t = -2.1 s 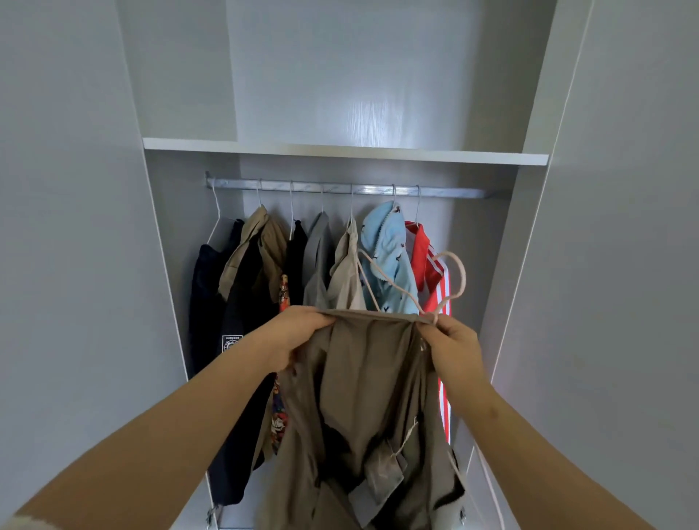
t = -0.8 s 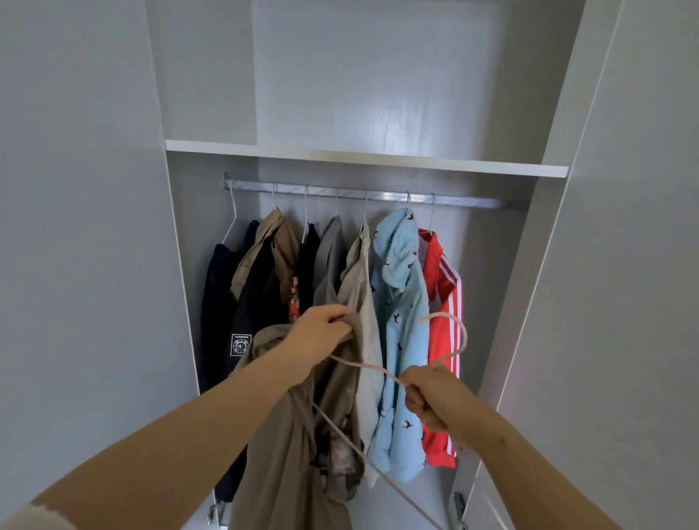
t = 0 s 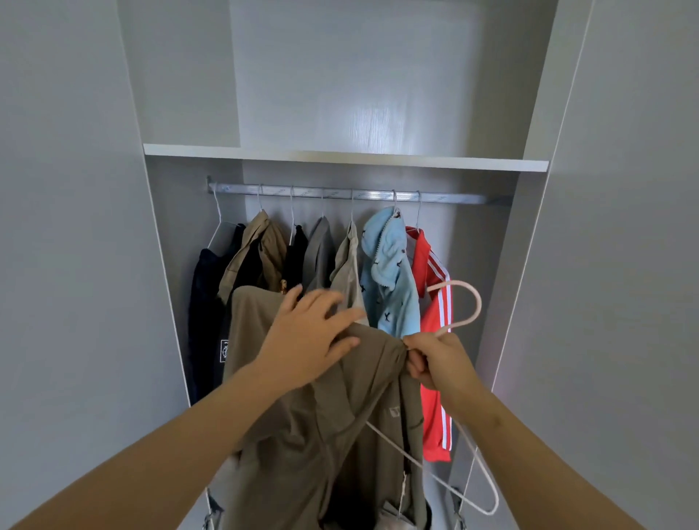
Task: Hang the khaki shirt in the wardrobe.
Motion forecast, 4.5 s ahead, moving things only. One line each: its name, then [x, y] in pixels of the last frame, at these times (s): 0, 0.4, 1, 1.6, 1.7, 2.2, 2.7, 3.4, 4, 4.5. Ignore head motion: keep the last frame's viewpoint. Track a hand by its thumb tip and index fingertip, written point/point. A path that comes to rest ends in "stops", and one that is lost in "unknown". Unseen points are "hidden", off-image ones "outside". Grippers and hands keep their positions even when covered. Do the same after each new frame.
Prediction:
khaki shirt: [317, 426] [314, 413] [295, 395] [279, 393] [280, 392] [286, 386] [280, 384] [273, 419] [283, 408] [293, 413]
pink clothes hanger: [421, 350] [413, 300] [367, 227] [325, 211] [334, 214] [348, 207] [347, 187] [275, 265] [266, 257] [323, 269]
left hand: [357, 338]/[354, 323] [347, 285]/[346, 282] [304, 248]/[309, 250] [263, 239]/[272, 240] [266, 238]/[276, 239] [282, 231]/[289, 232] [287, 220]/[299, 225] [210, 285]/[219, 290] [220, 276]/[225, 283] [268, 283]/[275, 288]
right hand: [404, 339]/[421, 368] [421, 308]/[431, 311] [380, 361]/[385, 376] [379, 388]/[388, 398] [379, 385]/[392, 387] [372, 370]/[374, 385] [370, 427]/[381, 429] [418, 335]/[403, 342] [370, 344]/[360, 336] [390, 308]/[388, 300]

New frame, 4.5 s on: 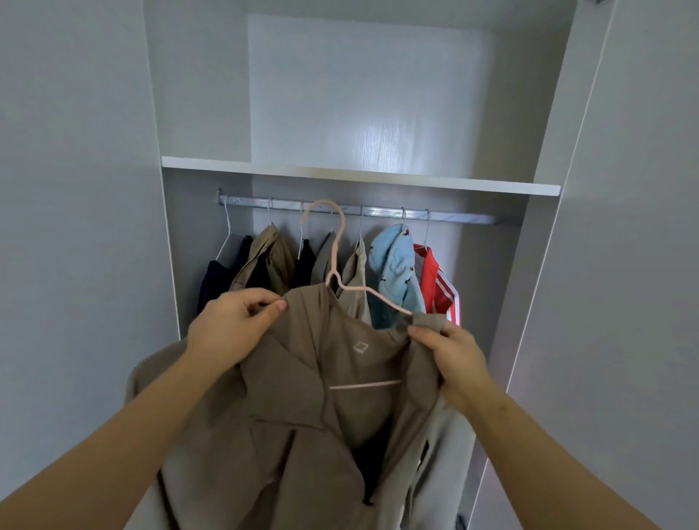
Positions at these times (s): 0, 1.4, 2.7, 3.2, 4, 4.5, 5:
khaki shirt: [306, 437] [311, 459] [335, 479] [363, 476] [348, 482] [375, 511] [476, 501]
pink clothes hanger: [339, 287] [369, 345] [387, 341] [376, 331] [375, 352] [410, 372] [530, 414]
left hand: [283, 300]/[291, 306] [325, 303]/[333, 313] [286, 323]/[294, 326] [339, 345]/[340, 351] [331, 346]/[316, 382] [382, 377]/[371, 380] [436, 375]/[441, 383]
right hand: [405, 330]/[403, 321] [407, 338]/[401, 371] [434, 351]/[428, 374] [424, 310]/[418, 328] [417, 342]/[413, 373] [405, 365]/[423, 398] [523, 424]/[537, 450]

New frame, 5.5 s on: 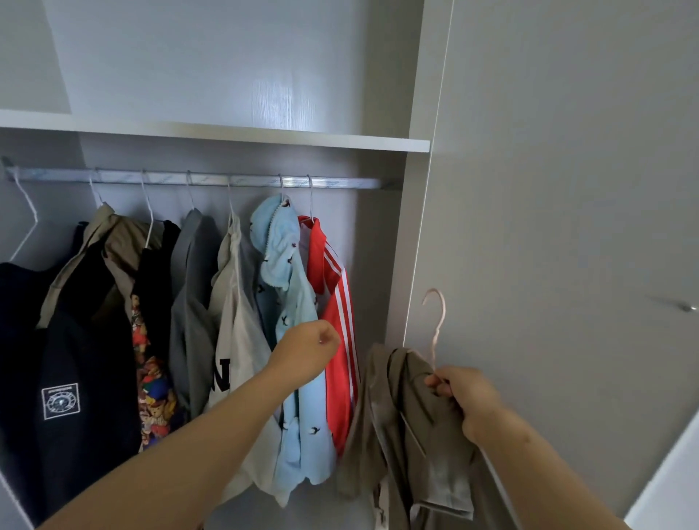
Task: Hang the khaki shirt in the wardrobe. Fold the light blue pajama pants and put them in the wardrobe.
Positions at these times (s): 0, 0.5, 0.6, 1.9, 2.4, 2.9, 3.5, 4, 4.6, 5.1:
khaki shirt: [415, 448] [393, 360] [391, 352] [371, 290] [372, 301] [368, 330] [364, 345] [364, 345] hidden hidden
pink clothes hanger: [433, 358] [390, 276] [385, 271] [354, 211] [353, 212] [354, 213] [354, 213] [354, 213] hidden hidden
red jacket with white stripes: [339, 339] [326, 299] [325, 299] [330, 287] [337, 302] [338, 327] [338, 327] [338, 327] hidden hidden
left hand: [335, 334]/[342, 342] [341, 267]/[353, 263] [349, 259]/[358, 256] [331, 243]/[330, 232] [335, 247]/[327, 225] [302, 264]/[307, 256] [297, 419]/[301, 418] outside unknown
right hand: [435, 378]/[426, 387] [391, 293]/[383, 296] [385, 286]/[379, 287] [356, 225]/[350, 222] [355, 226]/[357, 220] [344, 263]/[349, 253] [348, 447]/[342, 447] outside unknown

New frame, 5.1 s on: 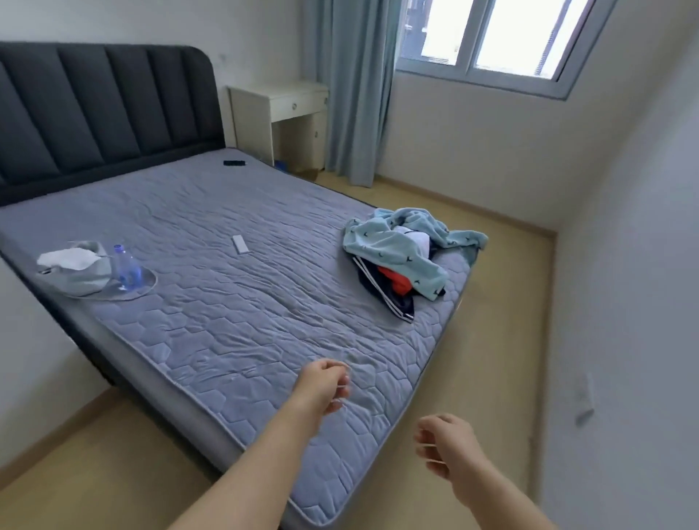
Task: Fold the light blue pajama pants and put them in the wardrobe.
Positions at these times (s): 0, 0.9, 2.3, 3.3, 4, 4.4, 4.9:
light blue pajama pants: [399, 240] [399, 240] [399, 202] [378, 246] [390, 230] [381, 224] [369, 216]
left hand: [341, 368]/[348, 369] [403, 239]/[408, 237] [394, 192]/[390, 189] [379, 185]/[382, 188] [367, 196]/[369, 201] unknown
right hand: [418, 431]/[417, 432] [431, 251]/[430, 250] [397, 195]/[390, 210] [386, 234]/[369, 232] [397, 199]/[396, 192] unknown

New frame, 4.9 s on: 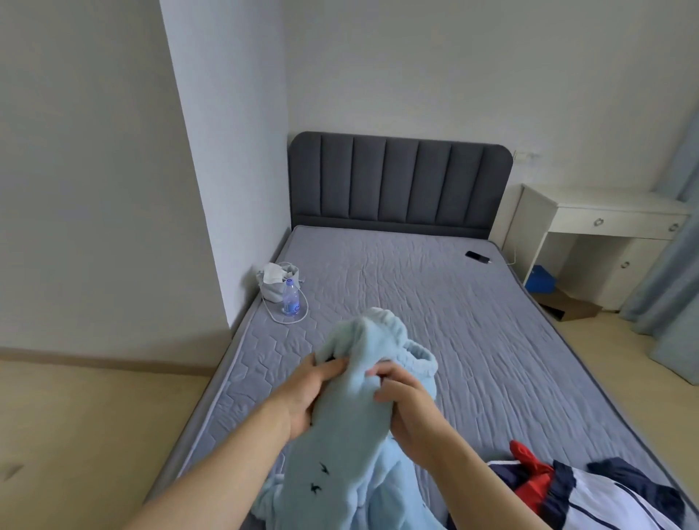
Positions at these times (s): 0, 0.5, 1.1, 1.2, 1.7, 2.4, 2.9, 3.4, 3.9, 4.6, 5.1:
light blue pajama pants: [349, 437] [346, 442] [351, 456] [350, 456] [361, 463] [380, 463] [341, 454] [341, 321] [310, 180] [300, 419] [334, 412]
left hand: [354, 362]/[363, 362] [354, 367]/[363, 354] [350, 356]/[356, 337] [347, 351]/[351, 323] [354, 403]/[359, 344] [367, 388]/[365, 375] [322, 356]/[306, 357] [255, 177]/[270, 176] outside [258, 325]/[249, 337] [352, 318]/[351, 317]
right hand: [376, 401]/[361, 381] [366, 394]/[371, 396] [359, 432]/[364, 396] [371, 420]/[377, 413] [371, 403]/[376, 396] [388, 401]/[387, 390] [400, 413]/[409, 419] [412, 201]/[413, 202] outside [358, 328]/[381, 329] [361, 323]/[358, 326]

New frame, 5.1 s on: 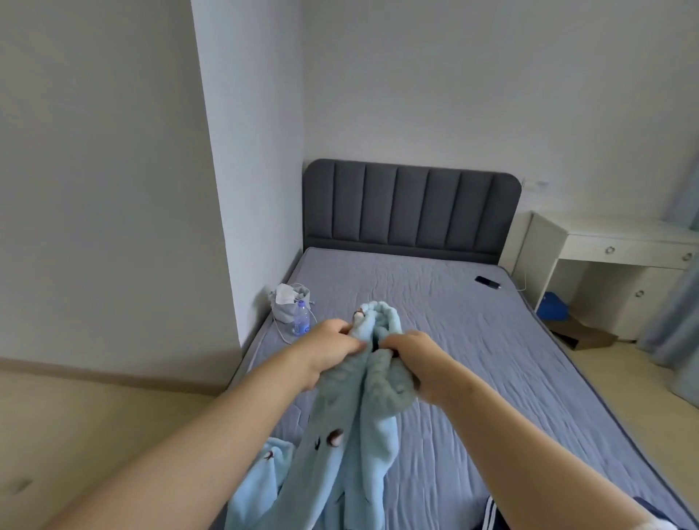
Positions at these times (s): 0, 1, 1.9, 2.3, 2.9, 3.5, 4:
light blue pajama pants: [349, 432] [326, 407] [328, 387] [339, 385] [339, 254] [381, 249] [373, 362]
left hand: [368, 340]/[368, 339] [306, 315]/[303, 287] [301, 284]/[292, 296] [303, 289]/[297, 275] [292, 82]/[296, 91] [290, 71]/[286, 61] [317, 257]/[319, 265]
right hand: [377, 346]/[374, 349] [355, 353]/[368, 315] [389, 304]/[392, 303] [382, 309]/[390, 297] [453, 106]/[440, 113] [487, 72]/[495, 67] [436, 259]/[429, 260]

